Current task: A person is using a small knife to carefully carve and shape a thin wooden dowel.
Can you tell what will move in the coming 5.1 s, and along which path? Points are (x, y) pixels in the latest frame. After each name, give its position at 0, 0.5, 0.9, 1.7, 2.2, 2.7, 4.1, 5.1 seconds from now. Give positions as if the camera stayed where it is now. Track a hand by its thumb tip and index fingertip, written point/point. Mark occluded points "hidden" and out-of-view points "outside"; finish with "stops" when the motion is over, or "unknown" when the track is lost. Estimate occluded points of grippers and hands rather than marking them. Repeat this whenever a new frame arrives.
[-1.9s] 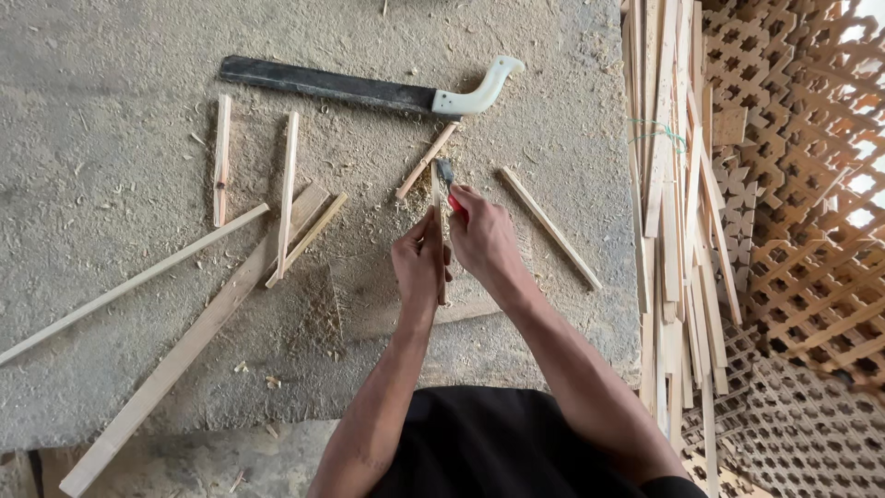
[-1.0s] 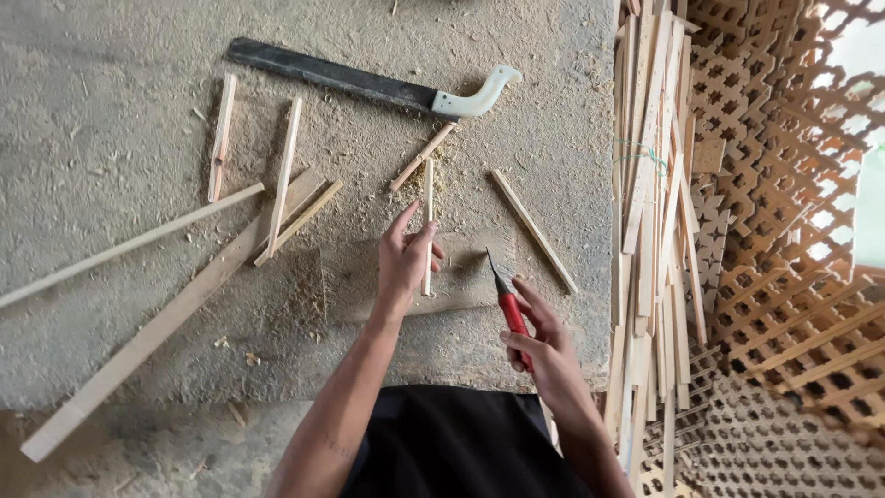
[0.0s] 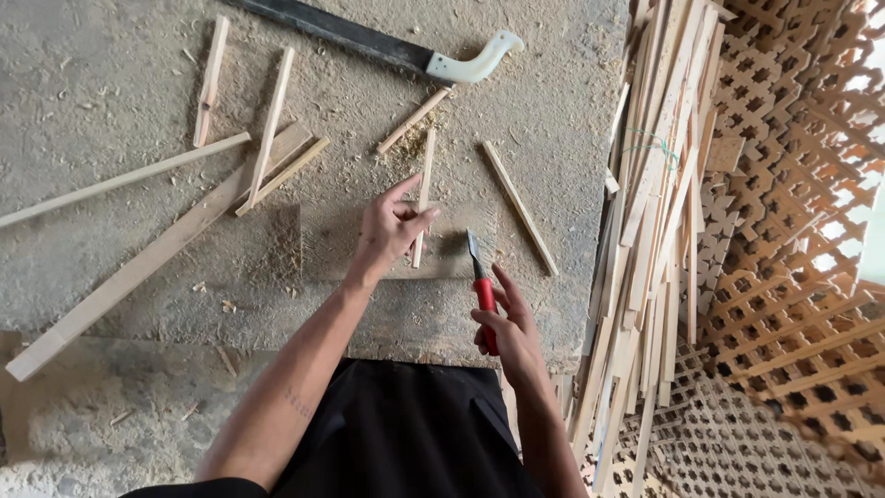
small red-handled knife: (483, 289) (484, 287) (475, 264) (466, 257) (457, 256) (453, 239) (473, 260) (464, 269)
left hand: (435, 212)/(419, 177) (416, 200)/(415, 180) (432, 212)/(421, 199) (439, 212)/(437, 191) (430, 210)/(427, 191) (433, 206)/(431, 193) (425, 211)/(430, 197) (424, 211)/(441, 221)
right hand: (475, 313)/(493, 266) (475, 295)/(491, 251) (468, 273)/(464, 226) (458, 239)/(453, 212) (453, 236)/(449, 210) (447, 222)/(443, 194) (457, 241)/(455, 208) (455, 246)/(451, 217)

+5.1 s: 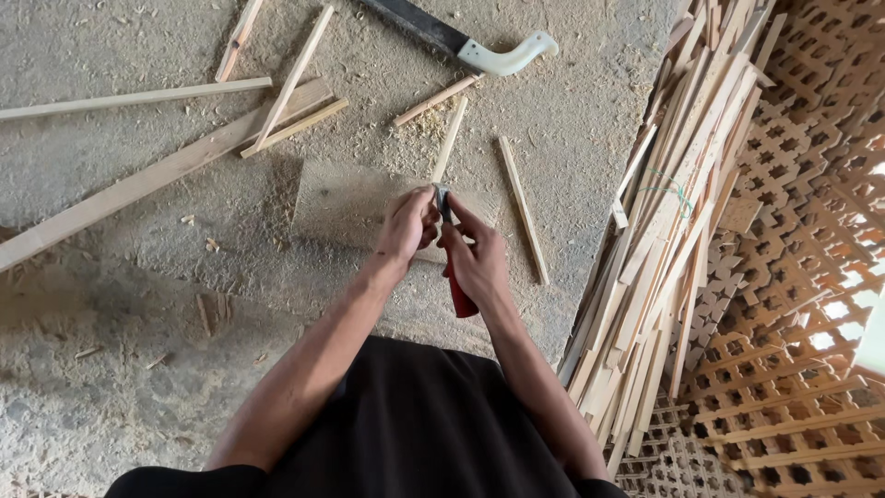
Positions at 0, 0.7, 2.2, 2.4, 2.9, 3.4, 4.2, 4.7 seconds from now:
thin pale wooden dowel: (440, 169) (435, 166) (446, 168) (442, 170) (434, 172) (436, 172) (443, 146) (438, 142)
small red-handled knife: (454, 252) (446, 241) (448, 236) (450, 238) (445, 246) (451, 238) (449, 238) (448, 224)
left hand: (427, 189)/(442, 204) (430, 196)/(439, 219) (435, 203)/(441, 241) (430, 201)/(440, 237) (431, 205)/(433, 237) (423, 196)/(439, 220) (433, 170)/(456, 166) (427, 170)/(436, 203)
right hand: (450, 226)/(452, 197) (441, 220)/(446, 189) (445, 219)/(449, 185) (444, 218)/(447, 182) (438, 230)/(439, 193) (447, 214)/(446, 182) (441, 216)/(443, 183) (441, 207)/(447, 168)

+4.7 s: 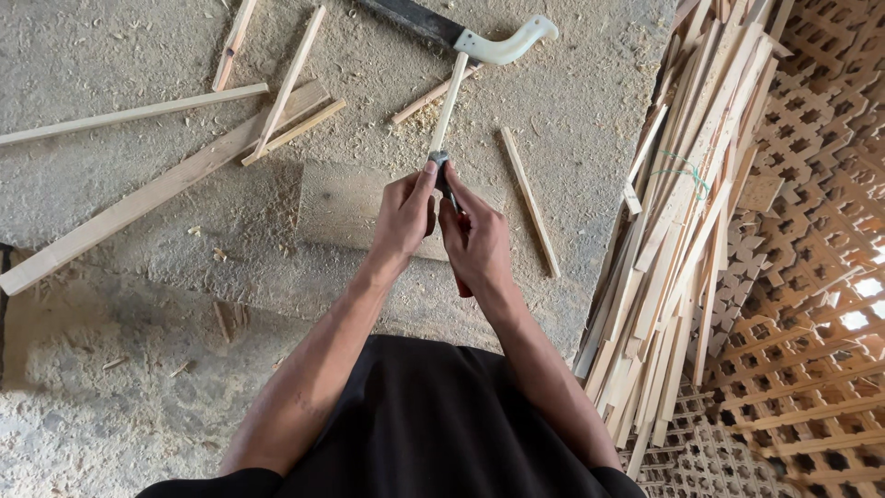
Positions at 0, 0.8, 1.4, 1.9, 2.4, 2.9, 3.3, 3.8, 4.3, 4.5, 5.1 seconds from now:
thin pale wooden dowel: (437, 140) (434, 144) (436, 148) (436, 153) (434, 154) (435, 158) (439, 158) (438, 157) (444, 161) (438, 159) (436, 148)
small red-handled knife: (451, 223) (452, 225) (448, 226) (454, 228) (451, 224) (452, 234) (453, 229) (455, 229) (462, 217) (487, 216) (523, 282)
left hand: (427, 168)/(439, 202) (432, 169)/(433, 215) (438, 171)/(446, 212) (438, 172)/(442, 214) (432, 180)/(433, 223) (436, 173)/(439, 217) (432, 184)/(434, 229) (439, 176)/(440, 218) (452, 180)/(434, 235) (437, 184)/(441, 228) (427, 180)/(436, 175)
right hand: (443, 206)/(447, 166) (446, 209)/(443, 172) (440, 207)/(440, 173) (447, 214)/(445, 178) (445, 205)/(445, 173) (445, 215)/(443, 179) (447, 211)/(447, 177) (447, 209)/(445, 175) (456, 198)/(457, 165) (484, 195)/(488, 165) (515, 255)/(522, 227)

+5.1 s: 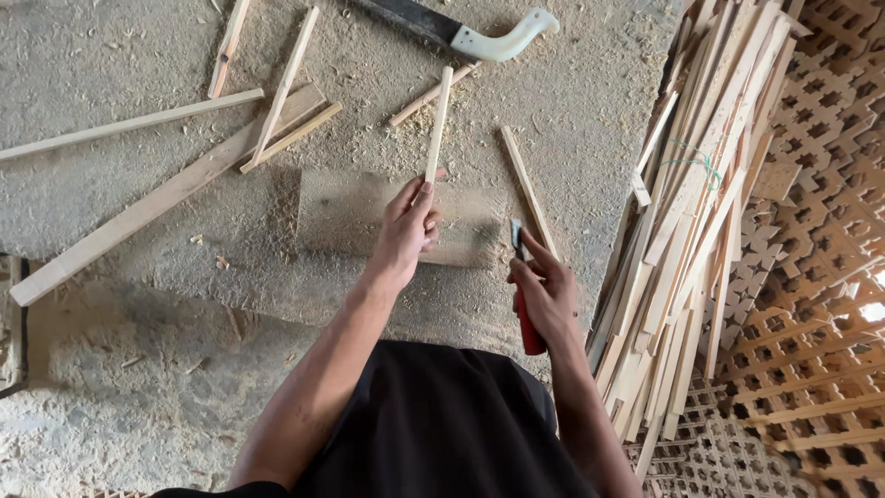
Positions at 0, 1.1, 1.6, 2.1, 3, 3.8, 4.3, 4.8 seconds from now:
thin pale wooden dowel: (434, 152) (444, 127) (432, 129) (435, 135) (429, 131) stops
small red-handled knife: (526, 286) (453, 224) (447, 220) (448, 224) (445, 224) (447, 234) (445, 229) (443, 225)
left hand: (425, 185)/(435, 179) (434, 156)/(446, 193) (427, 154)/(436, 189) (434, 167)/(443, 195) (435, 172)/(437, 203) (419, 158)/(430, 191) (420, 160)/(432, 199) (426, 162)/(429, 195)
right hand: (517, 259)/(524, 230) (448, 201)/(449, 170) (444, 200)/(442, 170) (443, 203)/(442, 171) (441, 204)/(436, 172) (440, 214)/(437, 182) (437, 208)/(432, 175) (438, 205)/(431, 169)

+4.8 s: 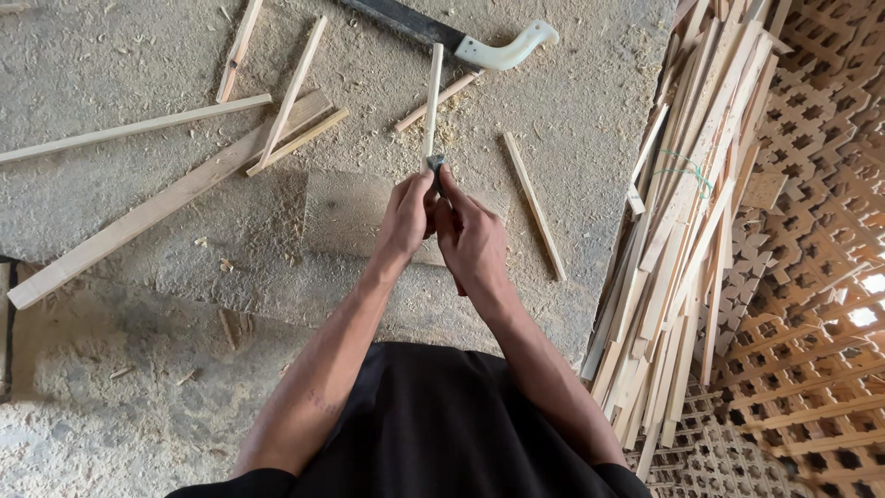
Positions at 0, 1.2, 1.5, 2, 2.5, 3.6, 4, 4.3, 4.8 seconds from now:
thin pale wooden dowel: (430, 134) (449, 145) (433, 146) (421, 143) (423, 149) (431, 143) (435, 142) (439, 147) (454, 157)
small red-handled knife: (449, 224) (478, 210) (484, 231) (502, 269) (499, 273) (479, 275) (476, 272) (475, 272) (467, 260)
left hand: (433, 163)/(435, 196) (438, 184)/(436, 227) (423, 190)/(443, 199) (431, 205)/(417, 187) (414, 203)/(429, 191) (422, 206)/(438, 186) (432, 214)/(435, 189) (434, 214)/(434, 189) (436, 209)/(451, 192)
right hand: (444, 205)/(439, 169) (473, 191)/(479, 154) (469, 209)/(488, 176) (484, 253)/(493, 220) (481, 255)/(487, 226) (474, 254)/(465, 221) (471, 250)/(463, 218) (469, 249)/(461, 218) (458, 239)/(459, 203)

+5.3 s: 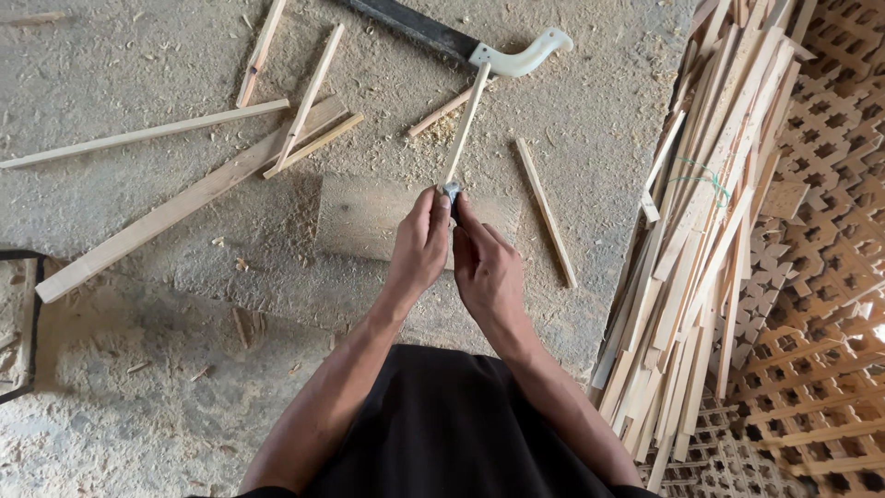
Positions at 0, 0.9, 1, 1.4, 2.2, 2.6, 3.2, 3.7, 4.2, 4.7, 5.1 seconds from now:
thin pale wooden dowel: (459, 148) (449, 141) (449, 141) (449, 146) (446, 149) (441, 148) (438, 153) (437, 152) (440, 152) (435, 155) (418, 161)
small red-handled knife: (466, 249) (461, 246) (460, 246) (462, 242) (459, 240) (459, 243) (458, 236) (464, 241) (461, 231) (456, 231) (443, 243)
left hand: (444, 201)/(456, 198) (439, 192)/(453, 191) (440, 197)/(448, 189) (443, 196)/(445, 207) (436, 196)/(444, 207) (437, 195)/(445, 210) (435, 187)/(441, 215) (422, 189)/(439, 192) (439, 187)/(444, 206) (417, 188)/(440, 222) (409, 191)/(433, 197)
right hand: (458, 232)/(456, 198) (450, 230)/(447, 198) (452, 230)/(448, 196) (455, 229)/(450, 192) (453, 226)/(449, 188) (451, 227)/(447, 195) (455, 222)/(447, 181) (453, 224)/(452, 191) (461, 216)/(454, 179) (449, 218)/(445, 182) (431, 227)/(425, 191)

